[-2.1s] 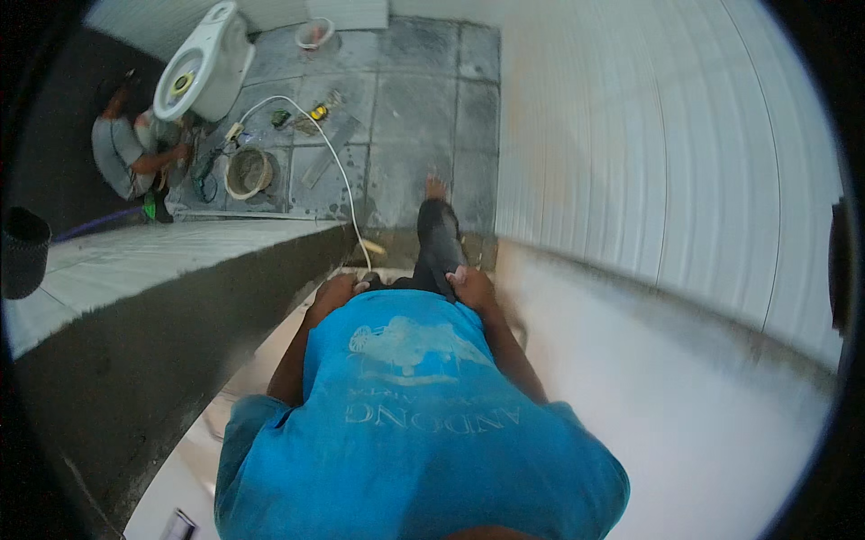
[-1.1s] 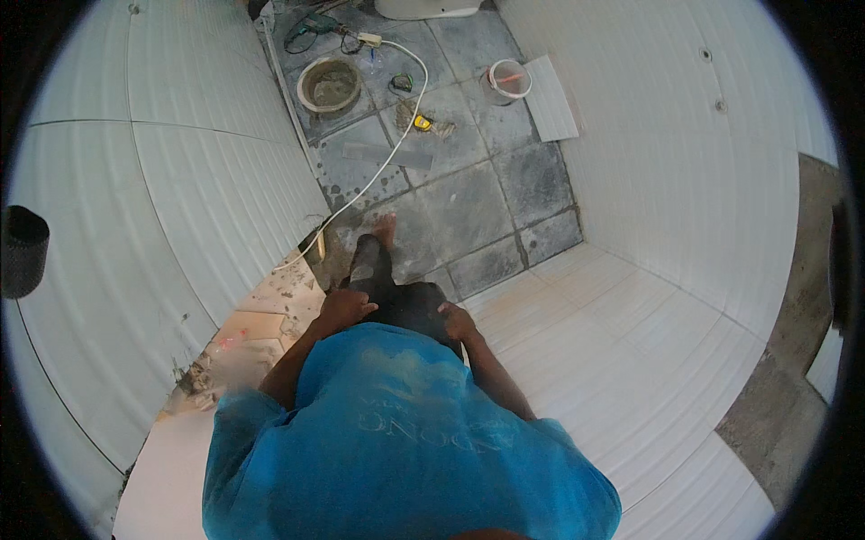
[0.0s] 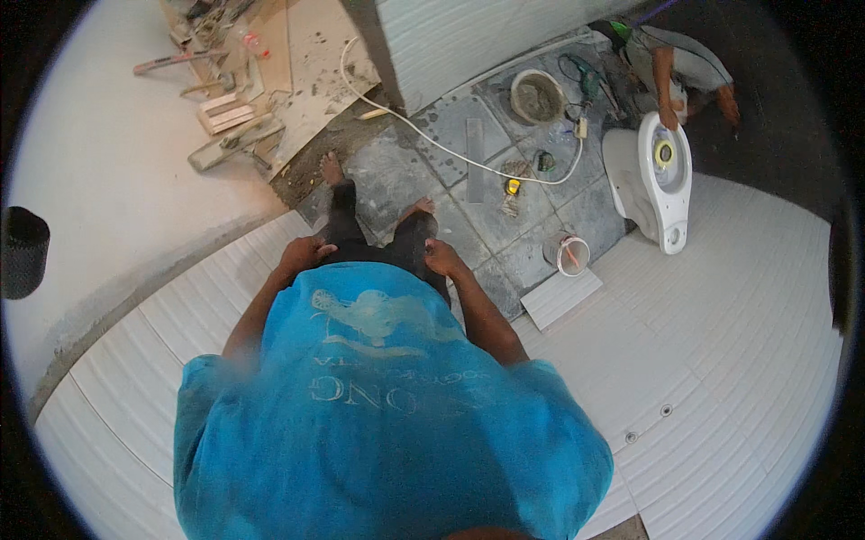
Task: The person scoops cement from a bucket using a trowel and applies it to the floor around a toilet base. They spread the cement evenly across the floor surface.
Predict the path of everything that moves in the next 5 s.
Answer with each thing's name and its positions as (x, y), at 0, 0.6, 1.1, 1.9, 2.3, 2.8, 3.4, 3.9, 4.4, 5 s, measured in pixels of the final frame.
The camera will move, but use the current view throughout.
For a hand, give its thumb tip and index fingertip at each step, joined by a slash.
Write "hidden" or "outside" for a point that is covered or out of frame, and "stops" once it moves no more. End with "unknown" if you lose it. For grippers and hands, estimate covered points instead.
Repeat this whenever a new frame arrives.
left hand: (334, 248)/(319, 255) (301, 240)/(291, 247) (282, 241)/(279, 248) (298, 215)/(295, 217) (312, 206)/(307, 208) (319, 197)/(315, 198) (326, 197)/(324, 196) (386, 189)/(382, 181) (518, 238)/(512, 236) (579, 210)/(575, 208)
right hand: (421, 253)/(424, 253) (394, 227)/(402, 231) (381, 202)/(382, 204) (388, 200)/(395, 194) (399, 203)/(407, 196) (396, 215)/(401, 213) (406, 240)/(411, 244) (511, 311)/(508, 311) (679, 472)/(677, 475) (711, 456)/(705, 469)

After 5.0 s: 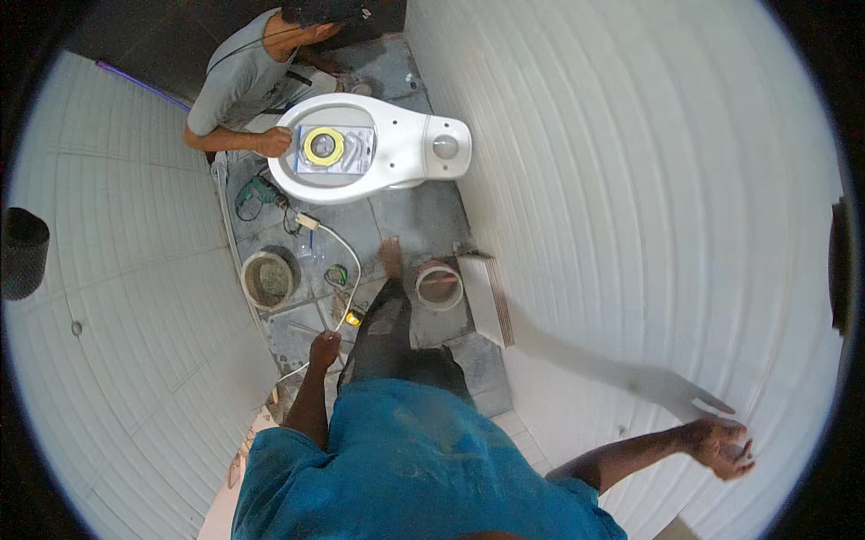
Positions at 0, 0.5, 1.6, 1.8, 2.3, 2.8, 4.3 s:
left hand: (341, 340)/(339, 340) (386, 259)/(387, 262) (393, 269)/(392, 276) (403, 242)/(407, 251) (406, 41)/(486, 24) (398, 50)/(476, 34) (387, 329)/(384, 326)
right hand: (749, 424)/(754, 438) (781, 232)/(808, 260) (767, 183)/(794, 199) (767, 185)/(794, 201) (768, 184)/(795, 198) (769, 189)/(795, 203) (778, 285)/(799, 302)

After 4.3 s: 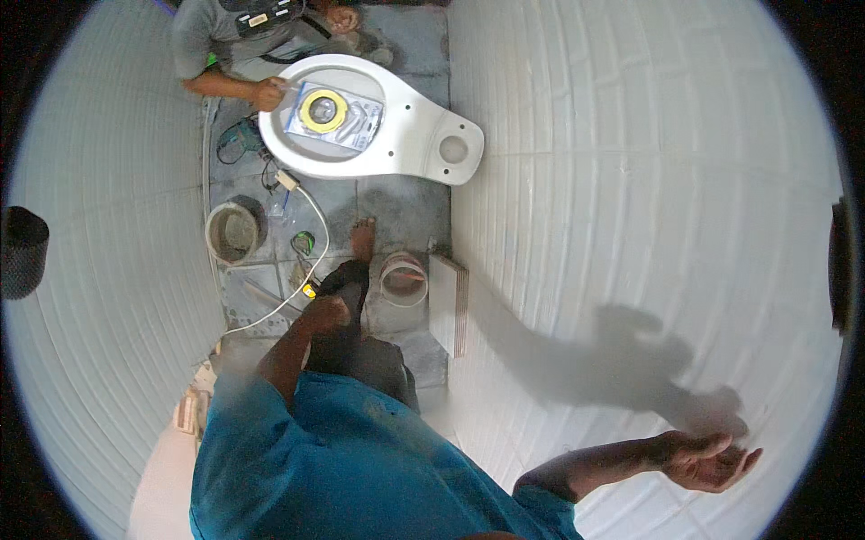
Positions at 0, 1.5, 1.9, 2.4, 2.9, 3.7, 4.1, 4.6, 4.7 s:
left hand: (343, 320)/(341, 315) (300, 462)/(299, 462) (294, 476)/(302, 477) (283, 475)/(284, 472) (268, 473)/(277, 475) (265, 473)/(273, 476) (264, 474)/(273, 476) (212, 451)/(211, 451) (211, 448)/(209, 448)
right hand: (733, 441)/(742, 460) (384, 407)/(380, 393) (303, 460)/(303, 449) (274, 452)/(274, 441) (264, 444)/(266, 429) (258, 443)/(266, 436) (251, 449)/(258, 442) (193, 435)/(196, 429) (189, 434)/(192, 429)

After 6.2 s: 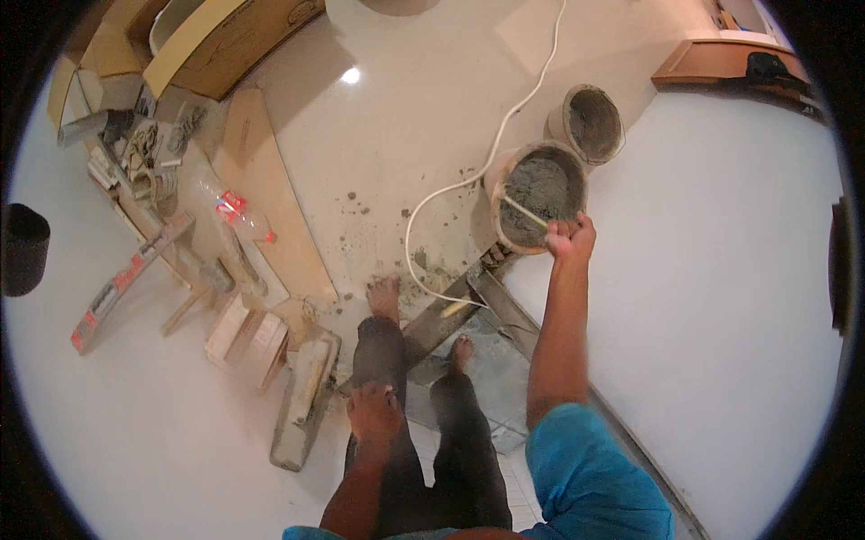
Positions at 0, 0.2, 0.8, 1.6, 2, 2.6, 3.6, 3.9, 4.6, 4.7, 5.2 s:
tan cement bucket with pale handle: (539, 196) (496, 232) (390, 482) (421, 465) (434, 465) (459, 433) (459, 419) stops
left hand: (394, 401)/(387, 389) (400, 403)/(393, 390) (456, 465)/(446, 460) (477, 482)/(469, 478) (489, 485)/(484, 482) (514, 476)/(510, 473) (501, 501)/(497, 498) (495, 517)/(492, 515) (507, 521)/(506, 518) (509, 520)/(507, 518) (497, 507)/(493, 503)
right hand: (582, 211)/(574, 210) (568, 252)/(564, 260) (395, 498)/(403, 496) (425, 489)/(427, 483) (441, 483)/(446, 477) (457, 468)/(457, 462) (460, 450)/(460, 444) (458, 448)/(457, 440) (476, 424)/(471, 415) (480, 408)/(469, 400) (500, 454)/(503, 453)

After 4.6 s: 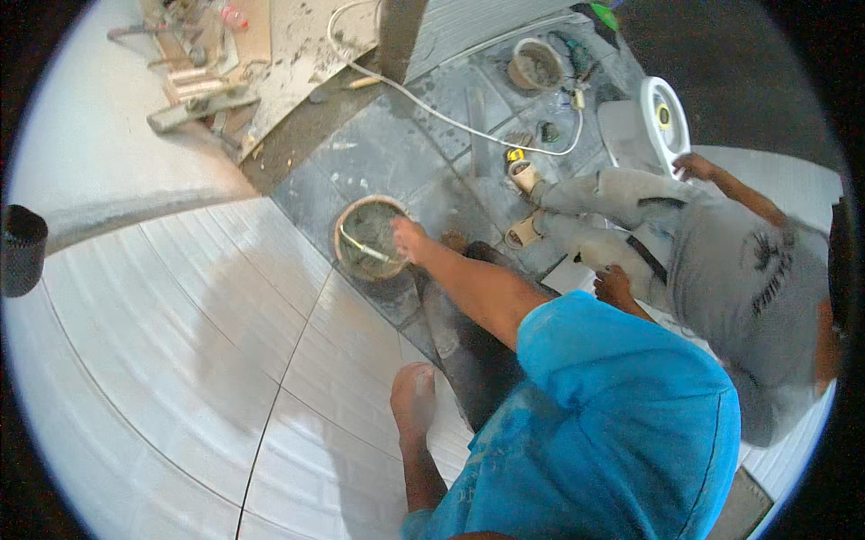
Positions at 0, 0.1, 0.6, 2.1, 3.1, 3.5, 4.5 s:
wooden-handled trowel: (353, 85) (353, 85) (353, 85) (353, 85) (301, 156) (292, 161) (303, 155)
left hand: (429, 372)/(426, 368) (431, 371)/(428, 367) (416, 353)/(410, 348) (464, 301)/(442, 311) (370, 300)/(375, 299) (374, 299)/(377, 298) (365, 301)/(375, 289)
right hand: (388, 218)/(387, 221) (385, 171)/(376, 175) (408, 227)/(414, 229) (444, 179)/(448, 178) (308, 148)/(302, 141) (292, 153)/(288, 146) (307, 149)/(300, 142)

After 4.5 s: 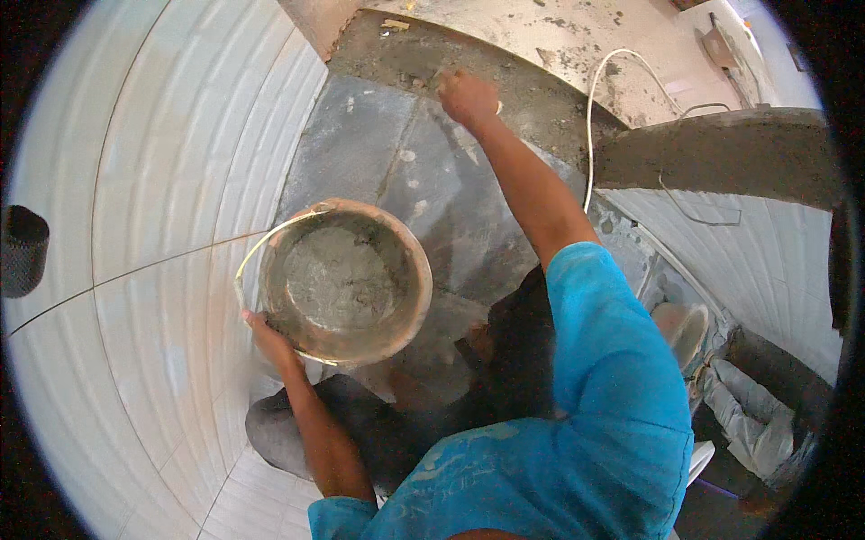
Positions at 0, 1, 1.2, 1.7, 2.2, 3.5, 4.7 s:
tan cement bucket with pale handle: (343, 281) (348, 285) (345, 286) (338, 291) (338, 288) (394, 208) (394, 208)
wooden-handled trowel: (437, 78) (437, 81) (431, 85) (470, 110) (537, 104) (421, 44) (447, 65)
left hand: (245, 311)/(276, 313) (255, 324)/(279, 319) (251, 325)/(278, 320) (254, 329)/(277, 320) (248, 339)/(254, 338) (190, 345)/(186, 342) (429, 86)/(389, 73)
right hand: (443, 92)/(449, 79) (438, 89)/(442, 88) (435, 95)/(439, 97) (491, 129)/(498, 113) (524, 131)/(536, 126) (439, 70)/(427, 54) (461, 111)/(463, 98)

